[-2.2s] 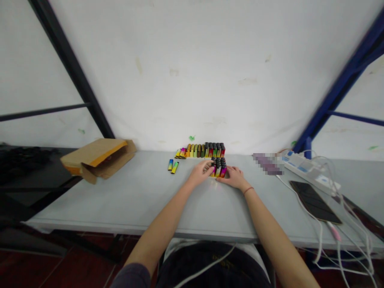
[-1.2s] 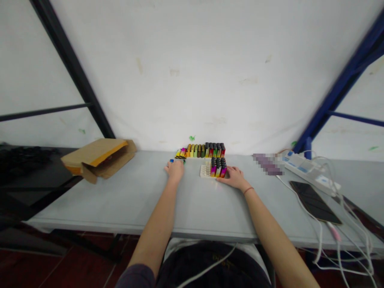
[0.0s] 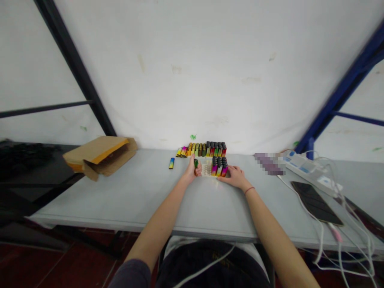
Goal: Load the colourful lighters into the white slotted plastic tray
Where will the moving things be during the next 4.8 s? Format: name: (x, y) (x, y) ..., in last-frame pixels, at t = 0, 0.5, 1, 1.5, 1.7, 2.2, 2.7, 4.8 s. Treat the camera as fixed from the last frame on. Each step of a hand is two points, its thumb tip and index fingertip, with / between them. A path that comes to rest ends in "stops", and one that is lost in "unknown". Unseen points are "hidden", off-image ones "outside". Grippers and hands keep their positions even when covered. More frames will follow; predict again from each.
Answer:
green and yellow lighter: (196, 164) (197, 164) (195, 163) (195, 163) (201, 162) (206, 161) (210, 162) (210, 161)
left hand: (194, 152)/(197, 167) (196, 157)/(197, 166) (191, 154)/(196, 165) (191, 157)/(198, 164) (201, 156)/(203, 159) (204, 160)/(206, 157) (207, 161)/(211, 155) unknown

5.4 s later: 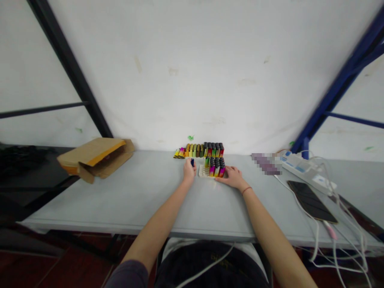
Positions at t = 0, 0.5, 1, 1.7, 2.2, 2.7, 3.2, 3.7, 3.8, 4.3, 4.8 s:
blue and yellow lighter: hidden (200, 160) (205, 163) stops
red and yellow lighter: hidden hidden hidden hidden hidden hidden (178, 157) (174, 161) (176, 164) (178, 167) (186, 171)
blue and yellow lighter: hidden hidden hidden hidden hidden hidden (178, 152) (175, 154) (176, 155) (174, 157) (185, 162)
green and yellow lighter: hidden hidden hidden hidden hidden (172, 151) (168, 153) (164, 157) (163, 160) (162, 161) (172, 164)
magenta and yellow lighter: (181, 152) (181, 152) (181, 152) (182, 151) hidden hidden hidden (170, 156) (170, 158) hidden hidden

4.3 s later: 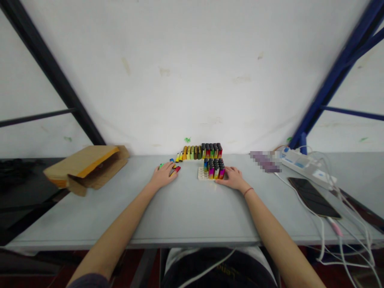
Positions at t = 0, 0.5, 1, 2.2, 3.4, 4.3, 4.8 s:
red and yellow lighter: (176, 170) (185, 175) (188, 171) (190, 169) (203, 166) (206, 167) (206, 167)
blue and yellow lighter: (172, 161) (183, 166) (181, 163) (180, 169) (180, 169) (182, 166) (191, 164)
green and yellow lighter: (160, 166) (169, 169) (169, 173) stops
left hand: (176, 174)/(176, 166) (184, 178)/(187, 171) (190, 173)/(189, 171) (187, 163)/(190, 171) (202, 160)/(203, 158) (185, 166)/(183, 166) (190, 160)/(193, 165)

